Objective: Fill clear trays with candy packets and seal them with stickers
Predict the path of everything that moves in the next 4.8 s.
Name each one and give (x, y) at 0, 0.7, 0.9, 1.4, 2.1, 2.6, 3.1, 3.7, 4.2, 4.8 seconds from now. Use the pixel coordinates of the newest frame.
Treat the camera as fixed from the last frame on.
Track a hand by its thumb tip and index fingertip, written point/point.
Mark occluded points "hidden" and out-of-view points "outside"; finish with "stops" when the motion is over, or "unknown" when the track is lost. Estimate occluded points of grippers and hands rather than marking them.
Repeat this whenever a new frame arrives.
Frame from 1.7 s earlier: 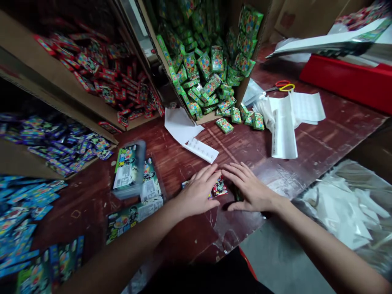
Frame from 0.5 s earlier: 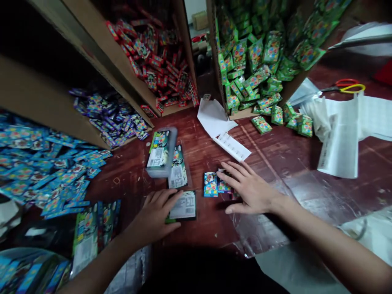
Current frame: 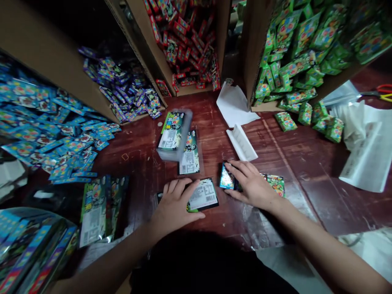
clear tray with printed card: (189, 198) (198, 193) (199, 196) (207, 194) (207, 196) (215, 196) (214, 194) (213, 193) (215, 191) (217, 198)
blue candy packet: (227, 176) (229, 193) (229, 198) hidden hidden hidden hidden hidden hidden hidden
red candy packet: (273, 188) (268, 189) (268, 189) (256, 202) (252, 199) (252, 200) (244, 192) hidden hidden hidden
green candy packet: (276, 185) (276, 185) (276, 185) (274, 193) (272, 203) (269, 202) (264, 195) (260, 188) (248, 178) (232, 160)
left hand: (200, 214)/(198, 181) (207, 208)/(209, 180) (207, 214)/(212, 182) (215, 211)/(221, 181) (215, 211)/(222, 182) (224, 213)/(231, 182) (224, 209)/(229, 179) (226, 205)/(227, 177) (228, 199)/(222, 168) (219, 177)/(219, 175)
right hand: (229, 192)/(224, 167) (232, 210)/(230, 178) (236, 220)/(235, 175) (247, 214)/(240, 187) (259, 226)/(250, 183) (255, 214)/(247, 189) (266, 213)/(259, 183) (265, 189)/(264, 175) (250, 182)/(244, 161) (236, 162)/(226, 153)

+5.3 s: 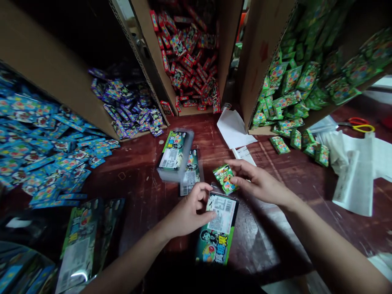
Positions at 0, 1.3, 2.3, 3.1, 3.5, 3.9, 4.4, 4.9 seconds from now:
clear tray with printed card: (217, 229) (209, 231) (208, 226) (218, 216) (219, 223) (217, 228) (214, 237) (224, 218)
green candy packet: (225, 180) (210, 200) hidden hidden hidden hidden hidden hidden
small white sticker sheet: (245, 156) (245, 156) (245, 156) (252, 164) (249, 165) stops
left hand: (215, 215)/(212, 191) (196, 202)/(198, 203) (206, 201)/(205, 202) (240, 158)/(243, 157) (217, 198)/(219, 198) (217, 203)/(221, 201) (216, 211)/(217, 199) (199, 225)/(194, 213)
right hand: (236, 179)/(226, 160) (224, 206)/(221, 201) (225, 193)/(223, 194) (259, 156)/(258, 157) (236, 190)/(227, 163) (225, 202)/(218, 170) (222, 207)/(226, 176) (245, 203)/(269, 181)

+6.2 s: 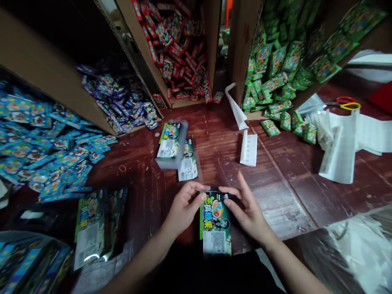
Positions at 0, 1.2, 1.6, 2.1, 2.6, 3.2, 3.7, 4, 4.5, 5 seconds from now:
clear tray with printed card: (216, 223) (220, 228) (167, 242) (87, 228) (84, 236) stops
clear tray with printed card: (188, 161) (188, 161) (188, 161) (188, 161) (188, 163) (191, 199) (191, 208) (176, 198) (172, 198) (166, 182)
left hand: (204, 193)/(204, 188) (216, 200)/(218, 197) (162, 206)/(167, 197) (112, 224)/(77, 215) (134, 183)/(125, 172) (191, 193)/(195, 195) (183, 208)/(189, 200) (168, 189)/(173, 190) (152, 191)/(140, 178) (65, 158)/(58, 144)
right hand: (228, 203)/(239, 175) (223, 201)/(222, 193) (175, 205)/(168, 202) (91, 200)/(95, 197) (175, 171)/(170, 165) (193, 177)/(191, 167) (200, 191)/(200, 170) (171, 192)/(177, 179) (176, 184)/(181, 179) (143, 110)/(130, 103)

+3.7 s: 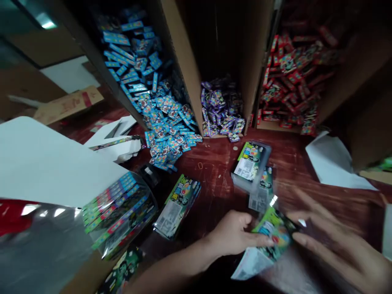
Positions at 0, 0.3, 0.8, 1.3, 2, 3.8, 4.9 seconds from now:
clear tray with printed card: (263, 243) (247, 219) (246, 217) (247, 199) stops
blue candy packet: hidden hidden hidden hidden (293, 218) (300, 211) (300, 211)
purple candy packet: hidden hidden hidden hidden (309, 227) (293, 226) (293, 226)
left hand: (278, 247)/(274, 238) (252, 209)/(251, 211) (236, 202)/(225, 181) (178, 139)/(178, 129) (300, 219)/(312, 208) (314, 111)/(328, 101) outside
right hand: (300, 241)/(298, 212) (256, 216)/(259, 202) (253, 205)/(256, 202) (243, 122)/(234, 113) (331, 243)/(325, 196) outside outside

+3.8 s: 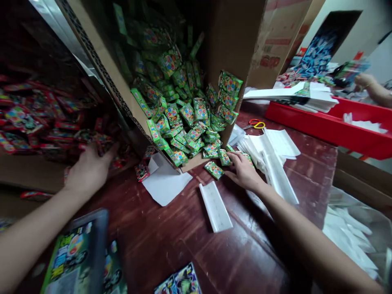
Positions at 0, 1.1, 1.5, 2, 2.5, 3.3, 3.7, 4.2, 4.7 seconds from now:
blue candy packet: (167, 287) (167, 287) outside outside outside hidden hidden hidden hidden
purple candy packet: (187, 279) (187, 279) (187, 279) (192, 283) outside outside outside hidden hidden
green candy packet: (227, 158) (254, 261) (260, 286) (225, 280) (225, 280) hidden hidden outside outside
left hand: (112, 163)/(117, 147) outside/(254, 274) outside/(211, 286) outside outside outside outside outside outside
right hand: (226, 171)/(225, 155) (260, 293)/(249, 231) outside/(242, 260) outside outside outside outside outside outside

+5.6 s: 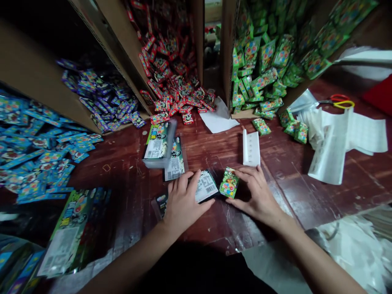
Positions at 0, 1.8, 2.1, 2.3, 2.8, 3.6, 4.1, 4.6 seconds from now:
small white sticker sheet: (251, 148) (251, 148) (251, 148) (251, 148) (251, 148) (250, 161) (243, 157) (241, 159)
clear tray with printed card: (188, 193) hidden (196, 198) (189, 211) (190, 209) (198, 189) stops

